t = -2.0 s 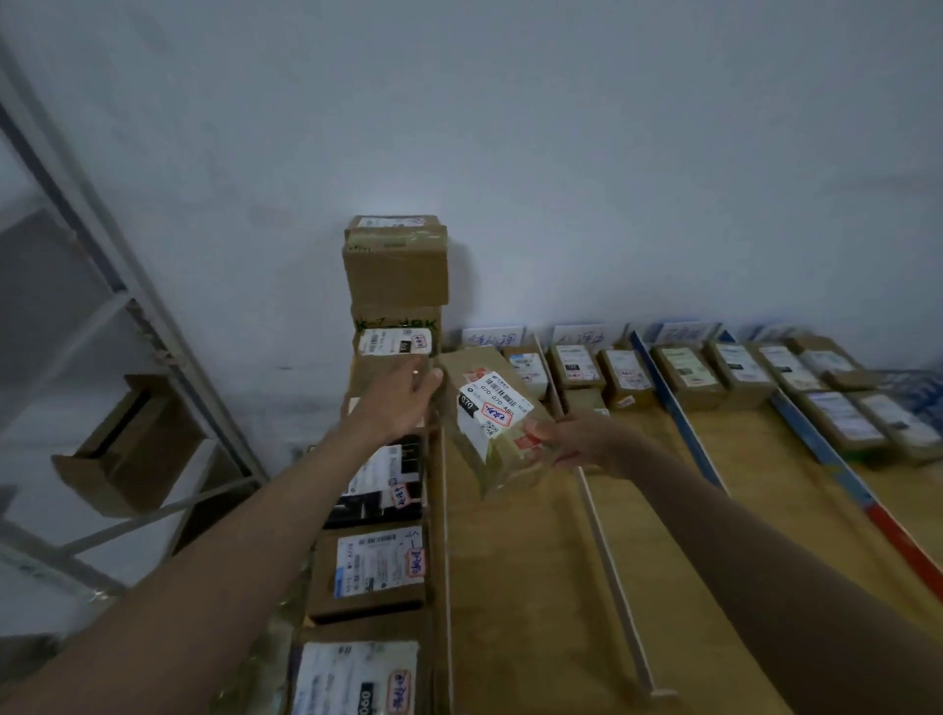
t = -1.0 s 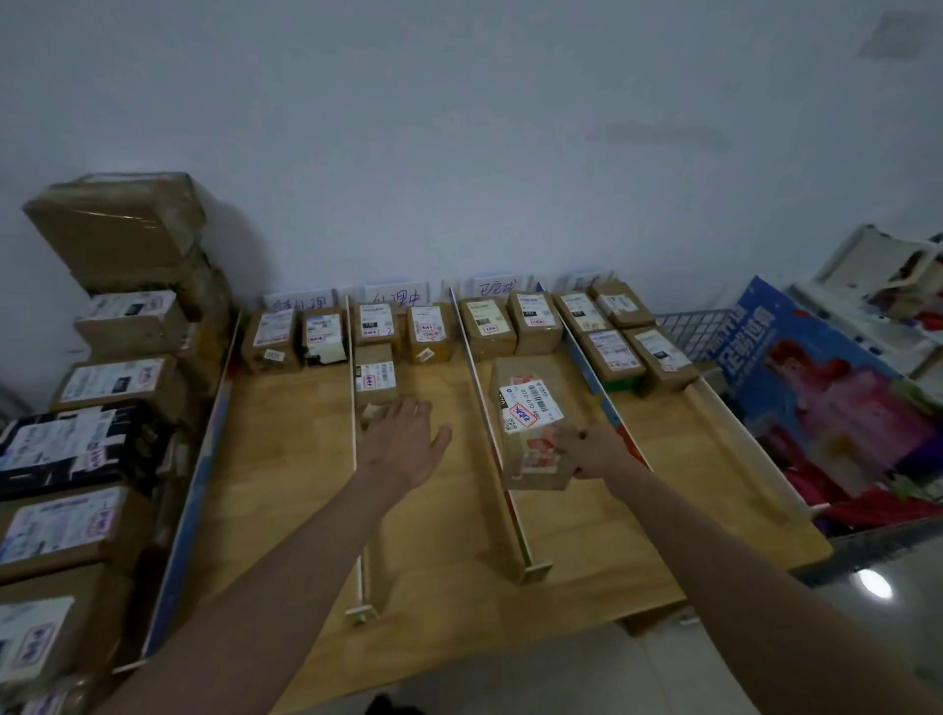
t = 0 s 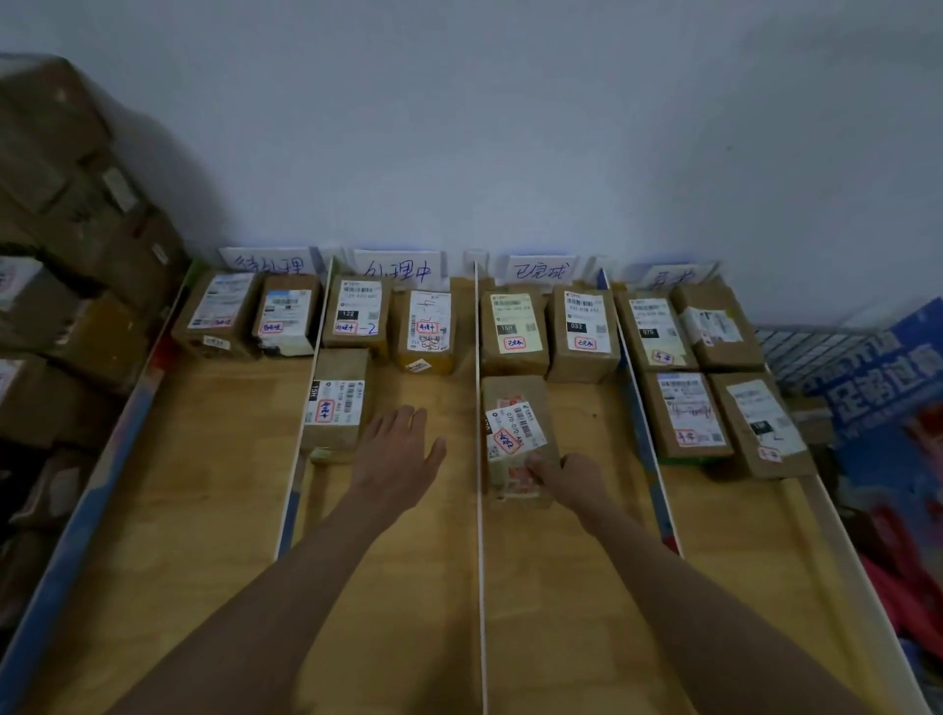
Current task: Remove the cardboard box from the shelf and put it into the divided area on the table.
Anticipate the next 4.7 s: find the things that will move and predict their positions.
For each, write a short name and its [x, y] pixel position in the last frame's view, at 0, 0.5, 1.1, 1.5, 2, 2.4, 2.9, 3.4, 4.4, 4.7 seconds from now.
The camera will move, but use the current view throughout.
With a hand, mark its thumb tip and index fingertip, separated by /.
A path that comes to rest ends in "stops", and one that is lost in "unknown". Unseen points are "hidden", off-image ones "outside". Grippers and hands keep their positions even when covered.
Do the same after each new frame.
black box with white labels: [18, 475] [18, 475] [18, 475] [18, 475] [18, 475] [18, 475] outside outside [360, 494] [405, 465]
left hand: [441, 434]/[423, 408] [432, 447]/[415, 419] [294, 504]/[277, 462] outside outside outside outside outside [130, 502]/[151, 448] [226, 481]/[230, 443]
right hand: [530, 457]/[544, 477] [534, 443]/[554, 450] [458, 486]/[474, 447] [174, 602]/[218, 531] outside outside outside outside [328, 555]/[360, 565] [402, 500]/[434, 506]

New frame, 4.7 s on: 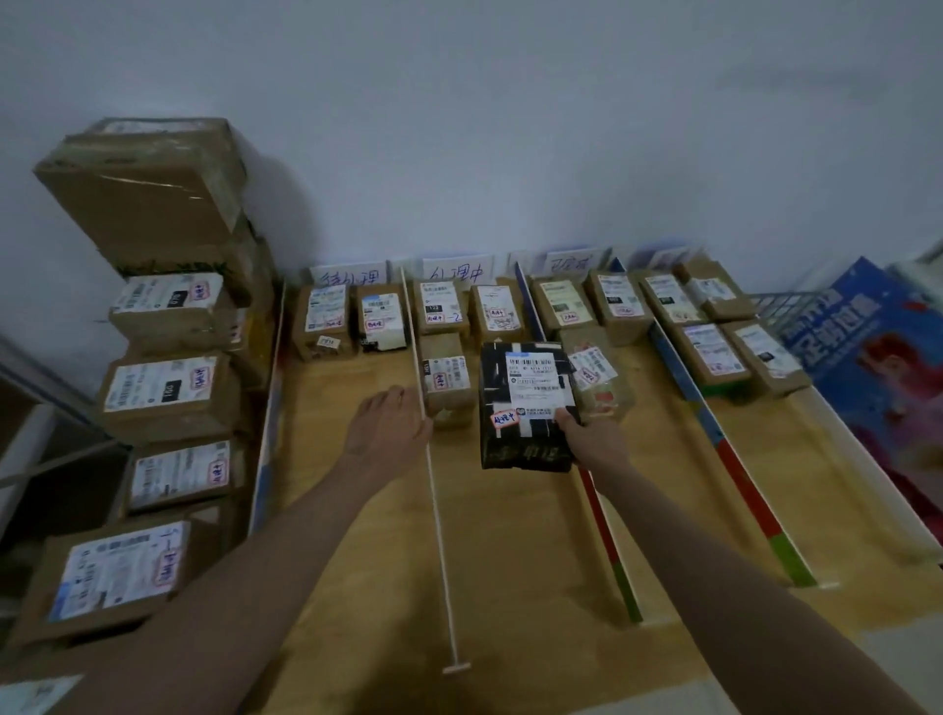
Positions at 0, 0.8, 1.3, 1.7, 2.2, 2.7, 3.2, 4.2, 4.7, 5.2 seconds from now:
black box with white labels: [528, 404] [511, 367] stops
large taped cardboard box: [140, 189] [140, 189] [140, 189] [140, 189] [140, 189] [140, 189] [149, 188] [160, 276] [216, 345] [286, 402]
left hand: [428, 412]/[413, 390] [453, 398]/[432, 378] [448, 395]/[429, 377] [419, 379]/[394, 357] [216, 424]/[185, 399] [59, 317]/[33, 291] [56, 172]/[32, 168] [14, 241]/[55, 277] [95, 316]/[113, 323] [189, 331]/[225, 360]
right hand: [558, 409]/[571, 419] [537, 377]/[542, 395] [543, 366]/[549, 380] [508, 351]/[515, 329] [362, 362]/[369, 333] [206, 279]/[234, 261] [170, 170]/[207, 171] [200, 237]/[220, 261] [252, 318]/[288, 330] [305, 410]/[324, 435]

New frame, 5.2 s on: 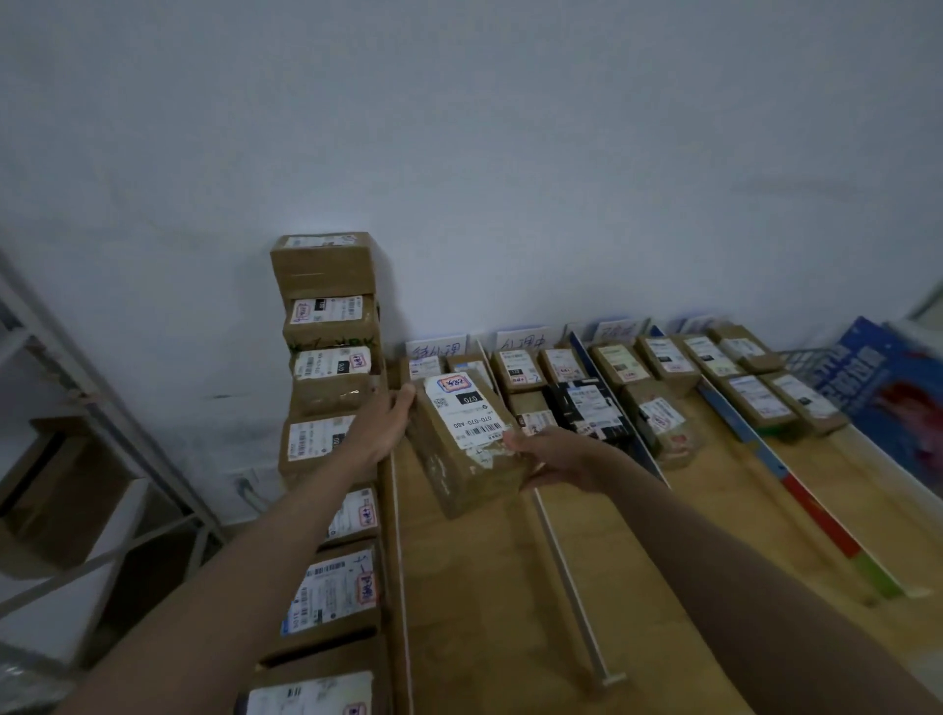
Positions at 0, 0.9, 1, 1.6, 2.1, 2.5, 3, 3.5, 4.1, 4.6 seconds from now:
large taped cardboard box: [466, 438] [677, 471] [713, 475] [793, 449] [741, 417] [709, 408] [701, 411] stops
left hand: [412, 382]/[423, 405] [623, 475]/[588, 458] [661, 479]/[622, 459] [746, 454]/[703, 439] [710, 416]/[678, 415] [693, 414]/[666, 411] [695, 418]/[665, 414] [705, 408]/[670, 395] [661, 480]/[612, 468] [515, 596]/[465, 585]
right hand: [503, 437]/[505, 461] [732, 480]/[723, 496] [775, 485]/[765, 504] [853, 454]/[844, 473] [783, 414]/[778, 427] [744, 403]/[746, 426] [738, 410]/[736, 424] [768, 379]/[761, 370] [733, 416]/[711, 392] [619, 494]/[604, 464]

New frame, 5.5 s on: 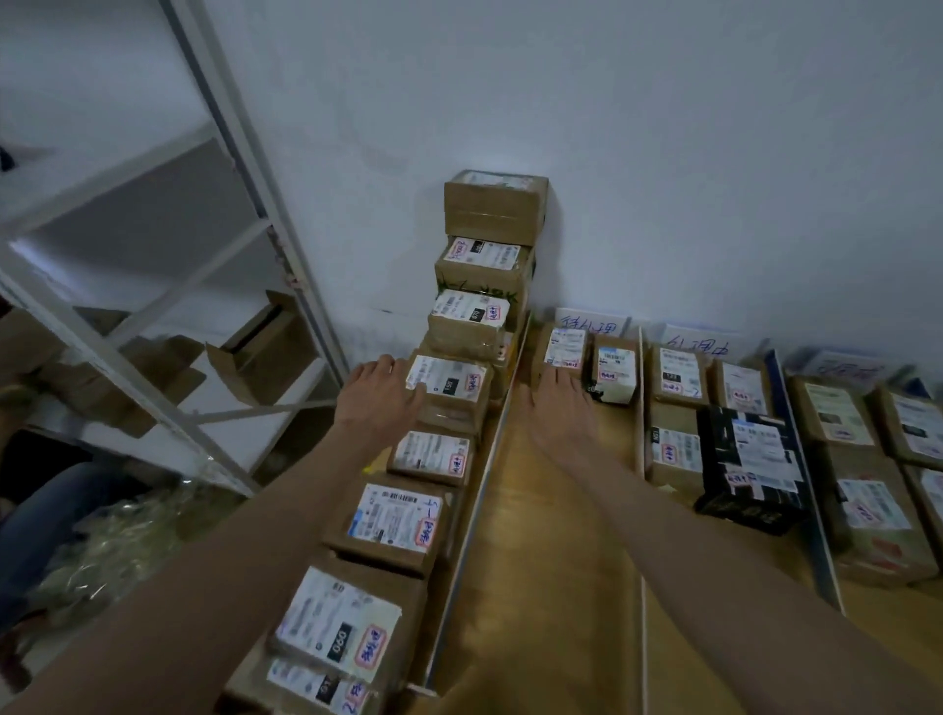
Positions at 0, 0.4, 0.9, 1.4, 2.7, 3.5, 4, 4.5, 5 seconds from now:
small cardboard box with 070 label: [469, 321] [469, 321] [466, 320] [459, 343] [636, 570] [718, 572] [681, 534] stops
left hand: [424, 381]/[406, 362] [439, 310]/[422, 303] [446, 304]/[437, 308] [450, 317]/[451, 296] [526, 526]/[518, 493] [631, 553]/[612, 518] [607, 546]/[585, 517] [592, 530]/[571, 498] [452, 513]/[436, 483]
right hand: [527, 382]/[540, 373] [503, 316]/[516, 318] [497, 312]/[498, 317] [465, 340]/[478, 351] [662, 588]/[655, 598] [745, 588]/[742, 595] [702, 552]/[705, 556] [712, 545]/[722, 530] [561, 531]/[573, 496]

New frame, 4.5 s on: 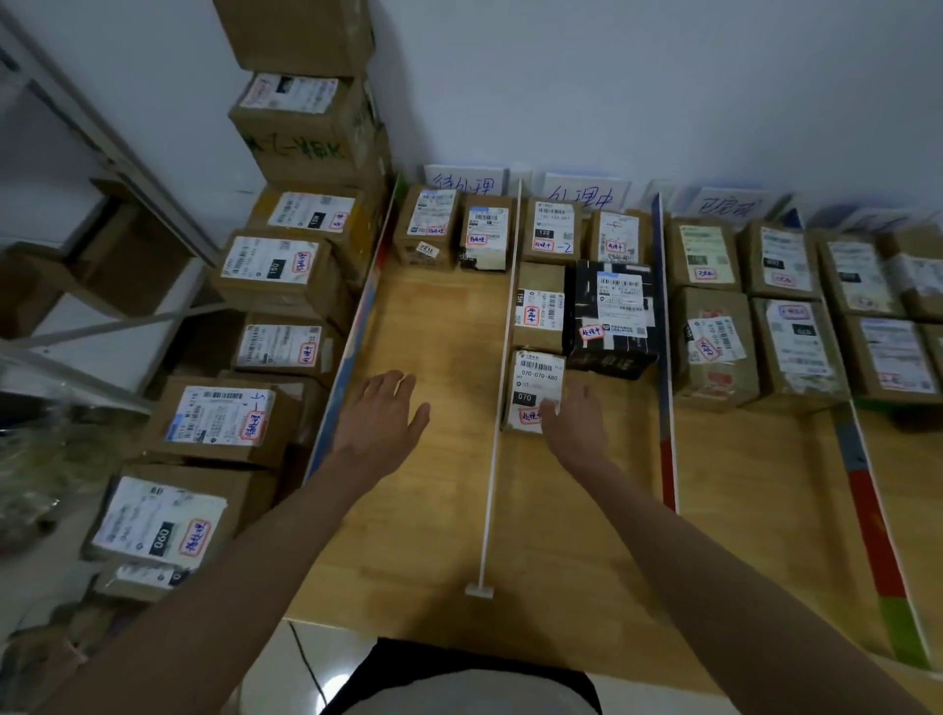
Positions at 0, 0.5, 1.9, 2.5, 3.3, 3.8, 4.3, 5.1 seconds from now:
cardboard box with blue-cornered label: [221, 419] [221, 419] [222, 388] [304, 397] [459, 392] [471, 302] [472, 297] [478, 304]
left hand: [424, 402]/[410, 373] [251, 407]/[239, 378] [177, 354]/[188, 333] [248, 339]/[261, 320] [364, 378]/[360, 351] [396, 328]/[385, 308] [391, 318]/[382, 301] [370, 339]/[359, 316]
right hand: [550, 399]/[565, 384] [383, 408]/[400, 372] [238, 391]/[266, 393] [313, 406]/[324, 423] [473, 402]/[477, 420] [486, 301]/[493, 326] [482, 292]/[492, 309] [477, 314]/[491, 296]

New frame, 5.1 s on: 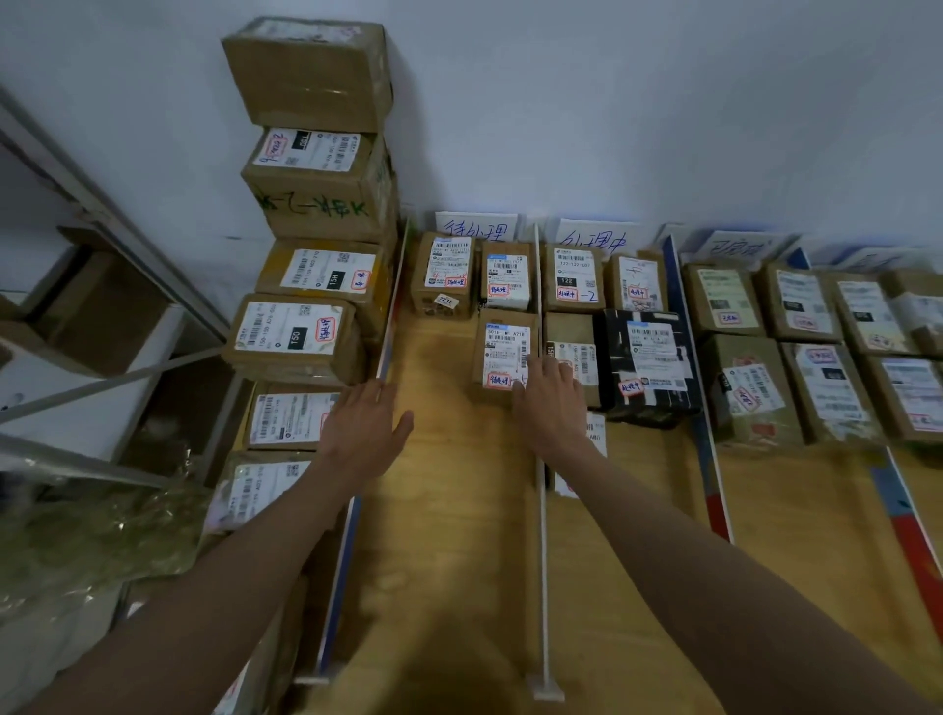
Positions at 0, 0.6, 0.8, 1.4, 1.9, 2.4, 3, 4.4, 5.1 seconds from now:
cardboard box with 060 label: [273, 627] [273, 627] [273, 627] [249, 601] [234, 583] [289, 559] [328, 520] [436, 349] [428, 349]
left hand: [408, 412]/[391, 385] [268, 485]/[261, 447] [183, 549]/[185, 507] [119, 657]/[115, 621] [123, 579]/[139, 545] [196, 570]/[179, 502] [270, 580]/[280, 558] [425, 372]/[407, 376] [428, 384]/[412, 356]
right hand: [521, 379]/[531, 356] [416, 494]/[443, 464] [347, 556]/[379, 515] [252, 637]/[279, 591] [211, 664]/[271, 629] [269, 649]/[307, 631] [339, 591]/[348, 609] [559, 389]/[567, 370] [536, 392]/[541, 377]

